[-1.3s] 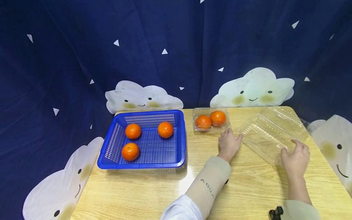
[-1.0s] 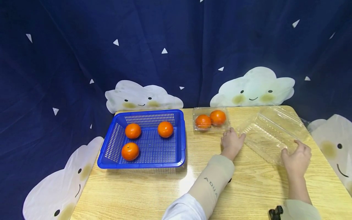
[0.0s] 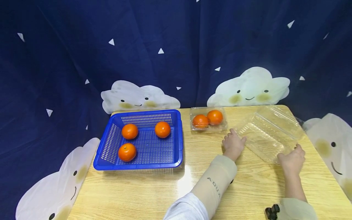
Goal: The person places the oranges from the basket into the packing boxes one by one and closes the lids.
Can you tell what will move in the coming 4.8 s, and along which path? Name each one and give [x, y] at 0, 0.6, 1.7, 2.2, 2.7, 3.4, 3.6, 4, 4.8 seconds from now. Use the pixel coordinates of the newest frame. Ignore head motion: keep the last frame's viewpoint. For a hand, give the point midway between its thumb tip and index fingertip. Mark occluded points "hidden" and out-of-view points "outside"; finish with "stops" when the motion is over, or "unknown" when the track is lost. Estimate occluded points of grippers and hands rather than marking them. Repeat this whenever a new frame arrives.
large clear plastic clamshell box: [271, 134] [271, 134] [268, 137] [267, 138] [265, 141] [262, 146] [262, 147] [260, 151] [259, 151]
left hand: [240, 133] [239, 134] [236, 138] [236, 138] [235, 144] [230, 151] [229, 152] [227, 155] [225, 158]
right hand: [292, 150] [291, 151] [290, 152] [288, 151] [289, 147] [287, 145] [287, 145] [285, 147] [284, 146]

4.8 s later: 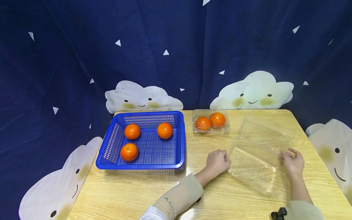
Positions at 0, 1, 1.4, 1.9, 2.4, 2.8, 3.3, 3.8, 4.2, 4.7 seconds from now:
large clear plastic clamshell box: [261, 155] [260, 155] [258, 154] [256, 154] [253, 154] [250, 153] [246, 151] [239, 150] [235, 150] [229, 148]
left hand: [227, 160] [226, 164] [225, 166] [224, 168] [222, 168] [219, 168] [215, 169] [211, 169] [208, 168] [203, 167]
right hand: [287, 150] [285, 150] [283, 148] [281, 146] [277, 145] [272, 143] [265, 141] [259, 138] [254, 137] [247, 135]

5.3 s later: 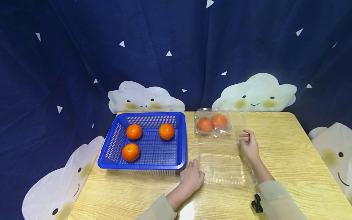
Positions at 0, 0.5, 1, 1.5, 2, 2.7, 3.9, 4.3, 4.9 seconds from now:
right hand: [243, 135] [241, 134] [239, 133] [238, 133] [241, 135] [247, 153] [245, 164] stops

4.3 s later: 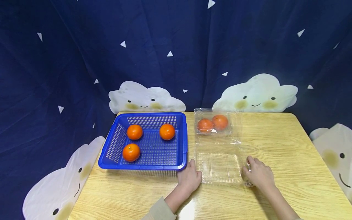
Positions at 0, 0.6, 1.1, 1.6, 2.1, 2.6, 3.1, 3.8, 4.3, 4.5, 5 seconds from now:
left hand: [197, 169] [199, 164] [205, 167] [203, 160] [190, 147] [180, 140] [177, 138] [172, 135] stops

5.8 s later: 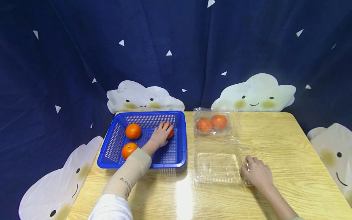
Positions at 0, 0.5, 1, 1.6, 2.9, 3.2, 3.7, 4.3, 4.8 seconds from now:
orange: [167, 130] [167, 131] [167, 131] [165, 133] [166, 132] [169, 130] [174, 129] [183, 128] [191, 130]
left hand: [172, 133] [172, 131] [172, 133] [171, 135] [172, 132] [175, 131] [179, 128] [187, 128] [195, 131]

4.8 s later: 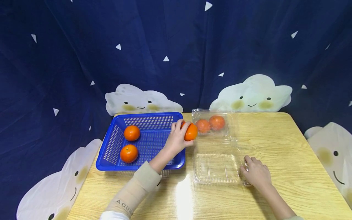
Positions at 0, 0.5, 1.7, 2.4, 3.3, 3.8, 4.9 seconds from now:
orange: [189, 131] [198, 135] [220, 146] [229, 154] [231, 158] [232, 158] [233, 160]
left hand: [194, 132] [202, 135] [224, 148] [233, 156] [236, 161] [236, 162] [238, 163]

